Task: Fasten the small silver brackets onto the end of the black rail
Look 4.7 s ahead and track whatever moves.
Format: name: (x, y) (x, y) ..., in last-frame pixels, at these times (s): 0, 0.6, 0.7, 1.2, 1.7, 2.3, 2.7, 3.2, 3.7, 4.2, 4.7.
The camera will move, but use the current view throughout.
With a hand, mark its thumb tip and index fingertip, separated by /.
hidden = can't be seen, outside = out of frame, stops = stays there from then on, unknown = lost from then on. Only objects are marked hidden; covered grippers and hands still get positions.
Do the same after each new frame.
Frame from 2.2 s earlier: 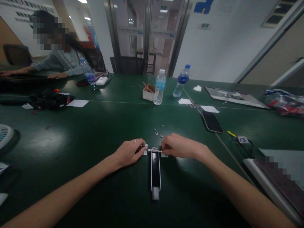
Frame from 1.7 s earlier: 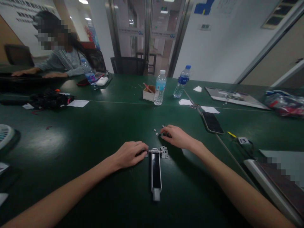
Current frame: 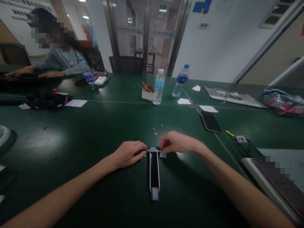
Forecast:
small silver washer: (156, 133) (156, 133) (156, 133) (156, 133) (156, 133) (156, 135) (150, 141) hidden hidden hidden hidden
right hand: (163, 153)/(162, 151) (162, 154)/(162, 152) (163, 155)/(162, 152) (162, 153)/(160, 151) (159, 136)/(157, 134) (158, 136)/(158, 137) (153, 140)/(153, 142) (148, 148)/(147, 148) (148, 147)/(147, 148) (166, 150)/(165, 151) (163, 150)/(162, 151)

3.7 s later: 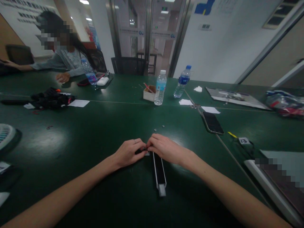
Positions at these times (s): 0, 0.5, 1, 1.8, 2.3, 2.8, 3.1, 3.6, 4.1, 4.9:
small silver nut: (163, 126) (163, 126) (163, 126) (163, 135) (162, 147) hidden hidden hidden hidden hidden
right hand: (149, 147)/(149, 148) (168, 150)/(167, 152) (164, 151)/(164, 152) (165, 137)/(164, 137) (165, 151)/(163, 149) (164, 152)/(163, 150) (164, 151)/(163, 150) (164, 150)/(164, 149) (164, 152)/(164, 149) (165, 153)/(165, 148)

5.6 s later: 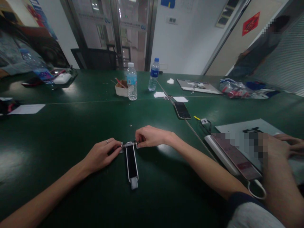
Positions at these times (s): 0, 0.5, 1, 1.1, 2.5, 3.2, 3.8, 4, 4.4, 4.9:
right hand: (139, 147)/(139, 143) (139, 147)/(139, 143) (139, 147)/(140, 141) (140, 139)/(142, 136) (138, 137)/(140, 138) (140, 146)/(139, 144) stops

